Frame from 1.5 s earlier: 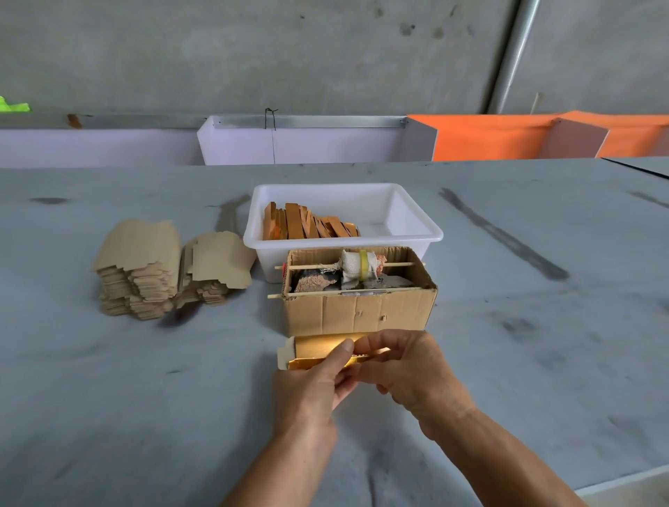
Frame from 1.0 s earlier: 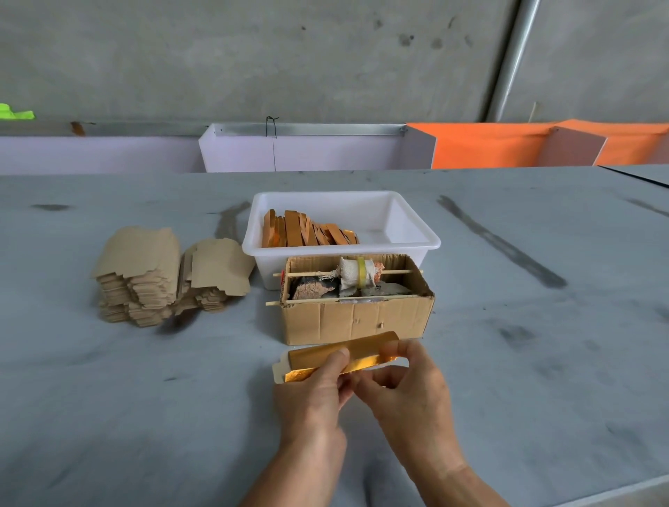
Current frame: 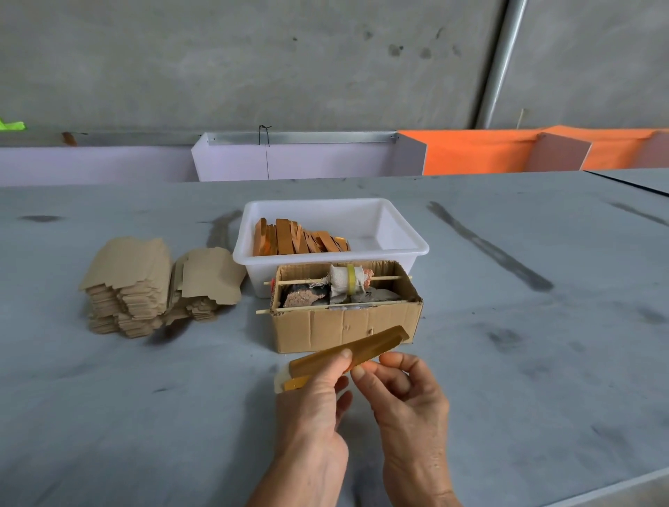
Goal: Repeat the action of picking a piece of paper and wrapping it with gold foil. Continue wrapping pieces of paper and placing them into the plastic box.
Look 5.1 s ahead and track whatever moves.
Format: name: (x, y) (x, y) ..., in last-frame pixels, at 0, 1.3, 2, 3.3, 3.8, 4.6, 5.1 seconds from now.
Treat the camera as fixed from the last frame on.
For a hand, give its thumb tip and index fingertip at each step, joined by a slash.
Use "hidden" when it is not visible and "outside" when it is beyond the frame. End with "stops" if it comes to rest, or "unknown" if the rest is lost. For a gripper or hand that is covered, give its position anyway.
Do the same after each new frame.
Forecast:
gold foil paper sleeve: (345, 354) (362, 354) (355, 341) (311, 214) (285, 234) stops
left hand: (345, 347)/(329, 348) (345, 359)/(335, 356) (320, 346)/(324, 342) (287, 240)/(285, 237) (260, 245)/(265, 234) (152, 303)/(160, 282) (160, 304)/(153, 282)
right hand: (352, 372)/(374, 359) (358, 355)/(368, 353) (378, 335)/(373, 336) (311, 229)/(305, 230) (291, 223)/(291, 230) (197, 299)/(194, 294) (196, 295)/(196, 298)

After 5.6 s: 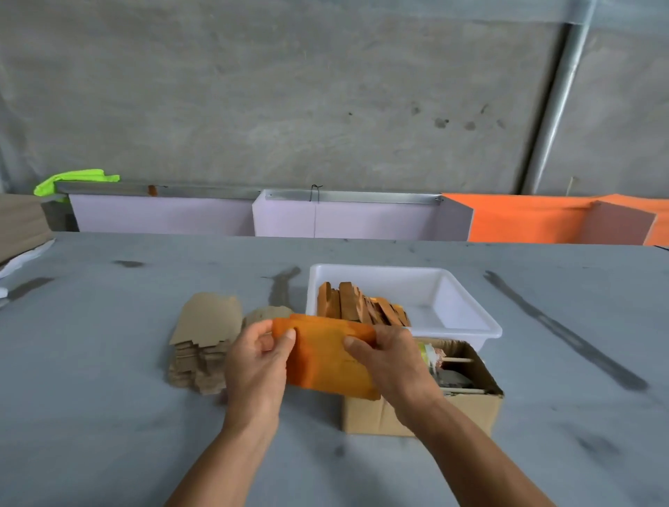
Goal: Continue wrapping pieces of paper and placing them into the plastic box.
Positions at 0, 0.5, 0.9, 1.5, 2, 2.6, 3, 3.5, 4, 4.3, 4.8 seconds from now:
gold foil paper sleeve: (329, 355) (413, 407) (414, 381) (408, 427) (408, 481) (406, 482) (412, 484) (409, 480) (412, 498) (403, 500) (399, 503)
left hand: (286, 328)/(278, 318) (380, 379)/(376, 367) (380, 395)/(373, 390) (390, 436)/(406, 410) outside (377, 500)/outside outside outside (397, 464)/(388, 426) (396, 473)/(386, 451) (387, 468)/(392, 465)
right hand: (342, 333)/(345, 352) (451, 371)/(451, 392) (435, 429)/(435, 424) (459, 447)/(447, 454) outside (439, 484)/(453, 497) (441, 495)/outside outside outside (448, 471)/(440, 471) (435, 480)/(432, 488)

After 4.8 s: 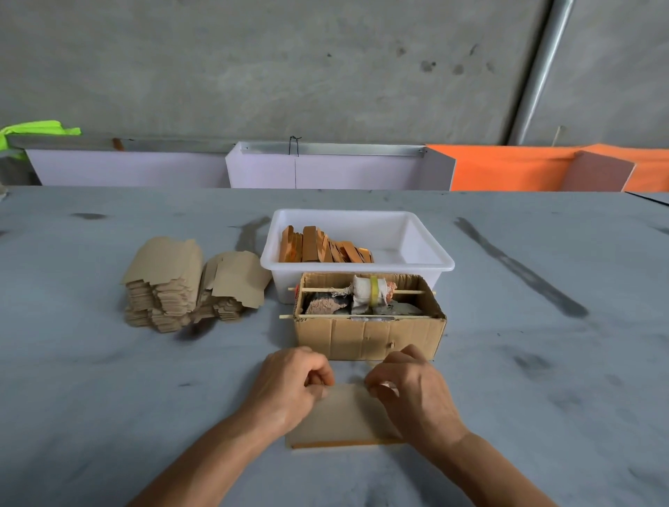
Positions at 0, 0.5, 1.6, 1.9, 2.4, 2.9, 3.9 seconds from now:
gold foil paper sleeve: (346, 415) (350, 419) (347, 418) (359, 390) (359, 366) (365, 352) (361, 346)
left hand: (332, 384)/(336, 381) (322, 412)/(320, 418) (348, 475)/(338, 410) (321, 392)/(327, 390) (329, 362)/(331, 361) (337, 351)/(333, 360) (336, 355)/(333, 359)
right hand: (377, 393)/(371, 398) (397, 417)/(381, 417) (384, 437)/(378, 426) (399, 385)/(400, 381) (404, 369)/(398, 380) (403, 362)/(398, 373) (392, 369)/(414, 368)

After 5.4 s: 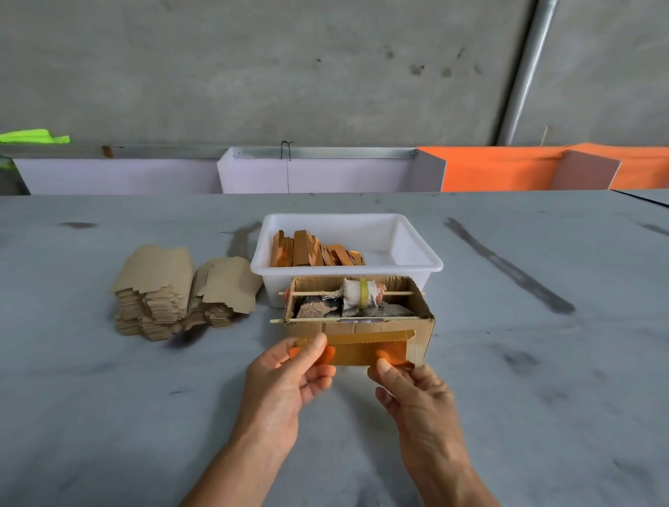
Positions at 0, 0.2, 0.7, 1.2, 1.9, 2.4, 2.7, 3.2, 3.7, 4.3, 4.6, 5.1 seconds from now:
gold foil paper sleeve: (353, 348) (358, 354) (362, 360) (350, 363) (363, 368) (350, 361) (348, 355) (338, 357) (339, 362) (341, 364) (341, 357) (351, 361)
left hand: (324, 338)/(320, 342) (328, 351)/(325, 352) (337, 371)/(333, 356) (343, 389)/(344, 356) (341, 396)/(339, 366) (344, 372)/(342, 373) (338, 362)/(340, 368) (332, 364)/(336, 370) (333, 365)/(333, 373) (334, 365)/(334, 372) (333, 361)/(337, 368) (343, 363)/(343, 370)
right hand: (374, 364)/(377, 357) (374, 370)/(372, 357) (361, 381)/(356, 372) (348, 391)/(344, 382) (369, 373)/(378, 380) (359, 374)/(352, 380) (380, 362)/(367, 381) (380, 291)/(378, 297) (361, 311)/(375, 300) (364, 307)/(375, 297) (370, 310)/(376, 300) (361, 303)/(374, 287)

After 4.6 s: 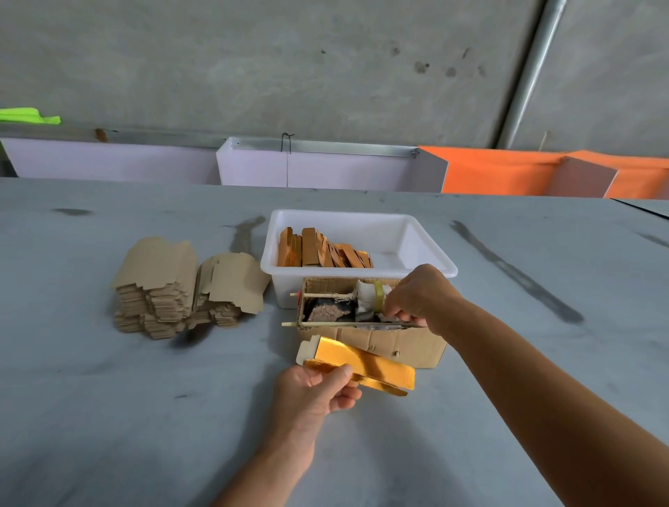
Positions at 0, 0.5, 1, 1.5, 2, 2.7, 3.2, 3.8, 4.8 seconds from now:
left hand: (349, 369)/(353, 376) (359, 371)/(361, 379) (359, 368)/(356, 379) (356, 369)/(357, 382) (346, 369)/(346, 370) (343, 370)/(345, 368) (341, 370)/(344, 368) (349, 369)/(358, 366) (357, 372)/(370, 375)
right hand: (385, 315)/(391, 304) (377, 308)/(390, 291) (382, 329)/(404, 315) (382, 339)/(403, 328) (384, 350)/(399, 346) (386, 353)/(399, 353) (399, 364)/(410, 361) (367, 387)/(367, 376) (366, 394)/(365, 379)

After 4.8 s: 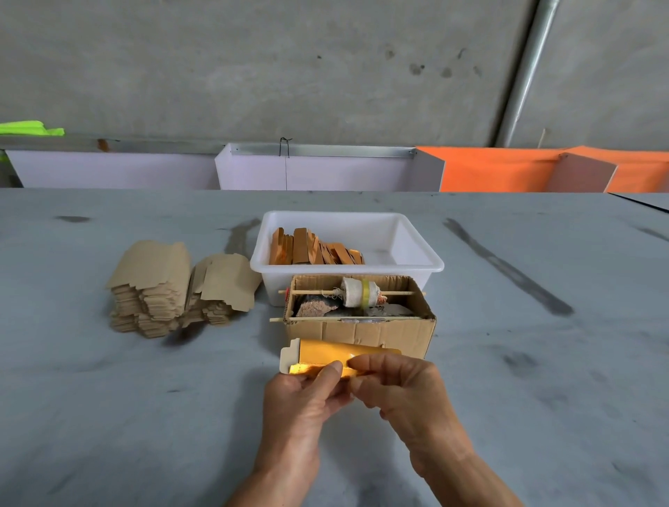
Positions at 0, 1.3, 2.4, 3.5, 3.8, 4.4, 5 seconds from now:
gold foil paper sleeve: (337, 358) (344, 361) (351, 379) (350, 356) (337, 312) (308, 230) (277, 241)
left hand: (339, 363)/(350, 365) (344, 356)/(327, 352) (356, 383)/(334, 371) (319, 362)/(319, 362) (294, 313)/(299, 305) (285, 240)/(292, 251) (271, 258)/(271, 268)
right hand: (347, 383)/(344, 368) (346, 383)/(381, 367) (353, 404)/(362, 397) (376, 336)/(371, 359) (371, 290)/(359, 304) (317, 240)/(310, 242) (279, 236)/(272, 242)

